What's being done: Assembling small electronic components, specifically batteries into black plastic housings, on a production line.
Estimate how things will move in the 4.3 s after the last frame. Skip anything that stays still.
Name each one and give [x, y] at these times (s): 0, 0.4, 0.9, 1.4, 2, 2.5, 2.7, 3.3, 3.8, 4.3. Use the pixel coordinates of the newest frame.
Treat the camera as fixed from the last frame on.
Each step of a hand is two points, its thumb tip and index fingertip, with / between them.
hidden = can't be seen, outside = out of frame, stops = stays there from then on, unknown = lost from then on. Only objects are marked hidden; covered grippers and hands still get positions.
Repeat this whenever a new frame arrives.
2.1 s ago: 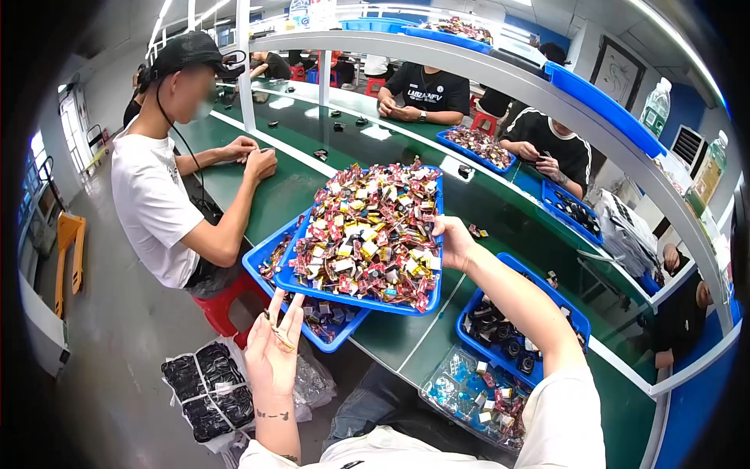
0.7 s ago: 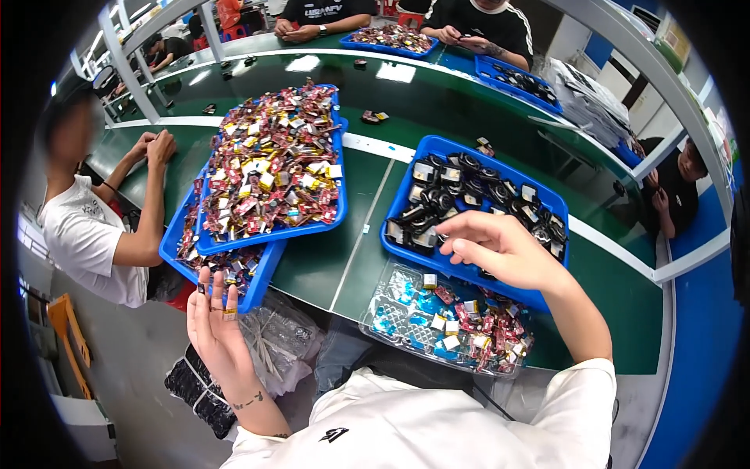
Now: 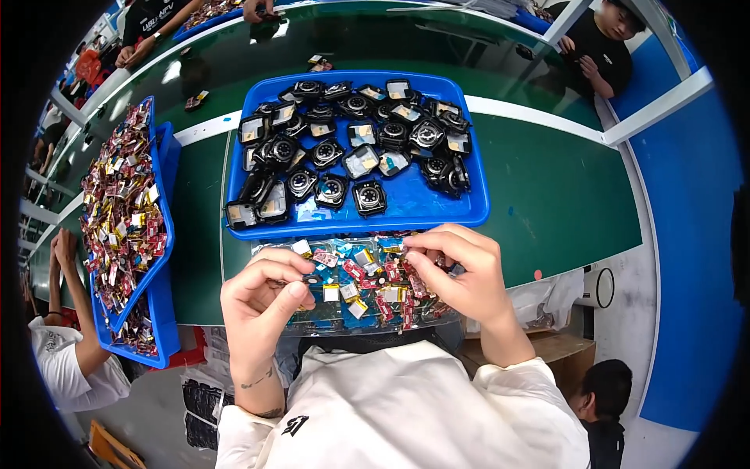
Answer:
black plastic watch housing: [369, 197] [385, 212] [410, 236] [358, 270] [353, 271] [352, 267] [365, 262] [371, 264] [379, 272] [374, 274]
red circuit board with battery: [302, 281] [333, 288] [380, 281] [315, 281] [313, 277] [318, 291] [332, 276] [340, 281] [363, 280] [362, 277]
left hand: [305, 284]/[305, 282] [289, 283]/[289, 283] [319, 281]/[316, 283] [347, 274]/[340, 272] [345, 267]/[343, 263] [357, 276]/[357, 270] [362, 280]/[357, 263] [360, 283]/[354, 269] [360, 290]/[357, 278] [363, 286]/[354, 277]
right hand: [416, 257]/[414, 243] [357, 240]/[354, 194] [383, 241]/[381, 212] [370, 279]/[359, 237] [362, 284]/[352, 243] [377, 273]/[371, 254] [383, 262]/[377, 243] [390, 260]/[386, 246] [376, 272]/[392, 259] [376, 280]/[395, 266]

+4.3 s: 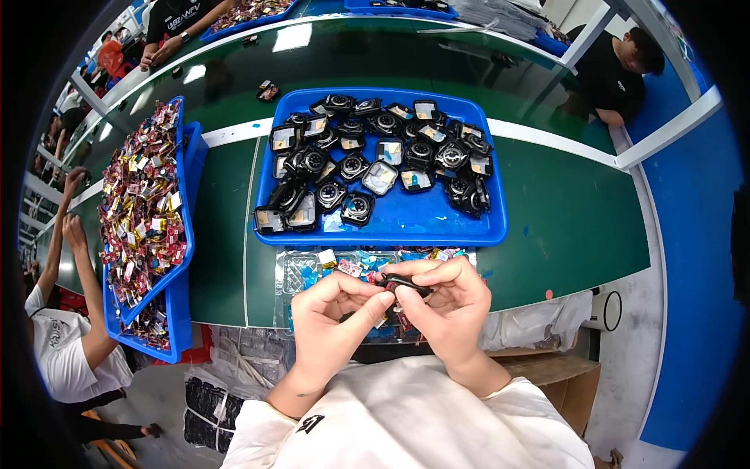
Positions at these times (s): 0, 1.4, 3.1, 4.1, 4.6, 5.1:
black plastic watch housing: [405, 287] [375, 81] stops
red circuit board with battery: [395, 290] [374, 78] stops
red circuit board with battery: hidden hidden [389, 285] [367, 284] [374, 279] [395, 291]
left hand: [387, 298]/[379, 290] [270, 266]/[276, 282] [384, 283]/[384, 258] [365, 288]/[359, 267] [380, 294]/[357, 281] [376, 295]/[381, 284]
right hand: [400, 294]/[420, 281] [435, 67]/[438, 74] [411, 279]/[412, 260] [407, 288]/[404, 267] [394, 310]/[384, 285] [415, 295]/[415, 287]

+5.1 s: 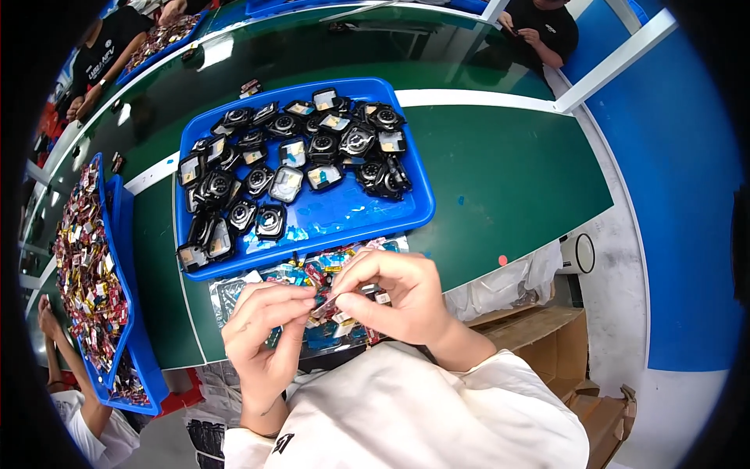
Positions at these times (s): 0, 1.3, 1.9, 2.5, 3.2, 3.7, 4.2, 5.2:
black plastic watch housing: [395, 181] [395, 181] [395, 181] [395, 181] [396, 185] [372, 251] [342, 305] [334, 300]
red circuit board with battery: [321, 301] [307, 317] [326, 325] [306, 328] [303, 332] [266, 303] [292, 306] [291, 307]
left hand: [306, 308]/[305, 297] [316, 321]/[303, 309] [334, 329]/[330, 315] [315, 335]/[308, 328] [315, 336]/[306, 330] [316, 310]/[266, 278] [370, 339]/[281, 275] [350, 328]/[277, 270]
right hand: [341, 301]/[339, 293] [337, 304]/[334, 291] [346, 323]/[347, 311] [341, 300]/[345, 289] [411, 188]/[414, 171] [388, 237]/[381, 216] [346, 288]/[337, 270] [342, 291]/[337, 267]

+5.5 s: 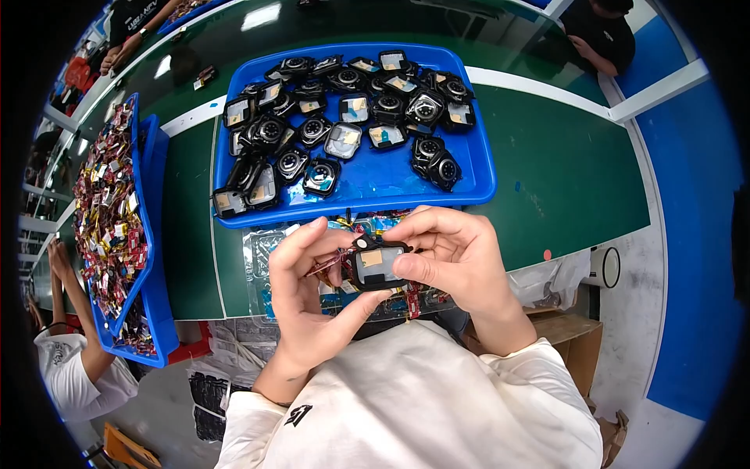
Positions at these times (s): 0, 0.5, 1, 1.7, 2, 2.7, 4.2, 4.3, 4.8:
black plastic watch housing: [380, 264] [377, 264] [385, 291] [372, 267] [377, 274] [379, 264] [379, 251] stops
red circuit board with battery: [328, 264] [307, 270] [309, 271] [302, 282] [304, 282] [334, 275] [357, 256] [355, 258] [369, 272]
left hand: [389, 298]/[320, 220] [367, 283]/[287, 212] [370, 294]/[319, 215] [361, 287]/[312, 232] [363, 290]/[312, 234] [344, 271]/[339, 261] [360, 270]/[354, 254] [358, 270]/[352, 253] [364, 285]/[359, 269]
right hand: [395, 264]/[388, 232] [400, 263]/[397, 243] [403, 271]/[393, 267] [401, 258]/[395, 247] [391, 273]/[403, 268] [386, 260]/[378, 216] [395, 243]/[394, 231] [394, 242]/[398, 229] [390, 248]/[391, 229]

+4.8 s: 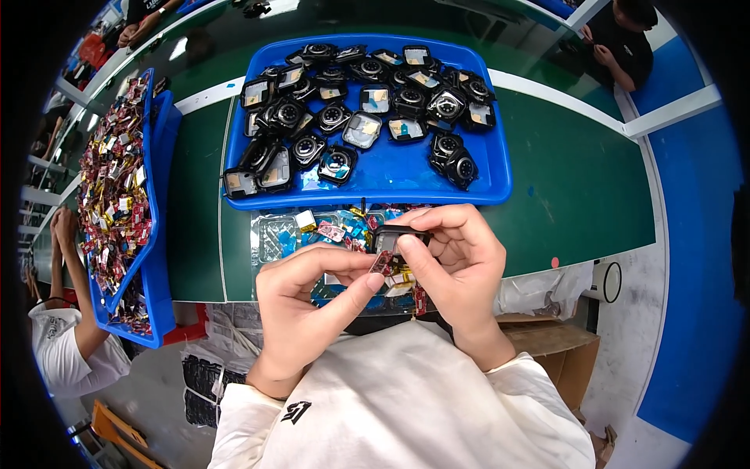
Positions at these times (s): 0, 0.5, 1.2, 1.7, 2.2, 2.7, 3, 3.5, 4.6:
black plastic watch housing: [398, 243] [393, 259] [386, 260] [346, 246] [359, 32] [306, 27] stops
red circuit board with battery: [382, 264] [379, 260] [378, 259] [341, 249] [356, 32] [307, 24] stops
red circuit board with battery: hidden hidden hidden hidden hidden hidden [339, 234] [360, 248] [370, 251]
left hand: [374, 278]/[369, 261] [371, 271]/[365, 260] [376, 261]/[356, 244] [367, 259]/[356, 237] [369, 286]/[350, 297] [318, 238]/[314, 221] [325, 247]/[333, 229] [349, 255]/[342, 251] [372, 263]/[359, 232]
right hand: [403, 241]/[406, 222] [392, 261]/[395, 241] [392, 263]/[402, 239] [398, 223]/[389, 201] [362, 20]/[368, 22] [356, 90]/[349, 75] [383, 238]/[370, 223] [377, 246]/[367, 230] [387, 248]/[382, 235]

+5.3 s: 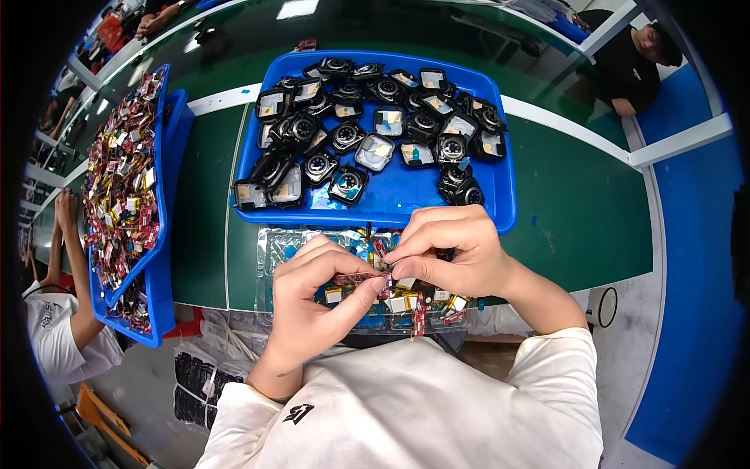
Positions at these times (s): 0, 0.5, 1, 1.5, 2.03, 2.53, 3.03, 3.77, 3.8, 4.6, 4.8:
red circuit board with battery: [361, 279] [373, 278] [324, 269] [228, 217] [242, 224] [261, 124] [338, 47] [343, 52] [343, 53] [424, 42] [426, 38]
black plastic watch housing: hidden hidden hidden hidden hidden [338, 111] [413, 54] [404, 52] [403, 53] [447, 37] [438, 37]
left hand: [377, 279]/[372, 272] [378, 281]/[373, 273] [337, 272]/[331, 269] [231, 223]/[237, 221] [247, 226]/[253, 227] [294, 106]/[291, 107] [383, 44]/[380, 45] [382, 46]/[384, 47] [382, 47]/[384, 47] [411, 57]/[406, 55] [413, 52]/[410, 51]
right hand: [395, 274]/[392, 260] [400, 270]/[400, 269] [398, 276]/[396, 264] [275, 207]/[247, 188] [344, 144]/[350, 129] [348, 141]/[332, 125] [421, 39]/[413, 24] [406, 54]/[396, 23] [406, 53]/[395, 22] [447, 32]/[457, 19] [443, 37]/[459, 23]

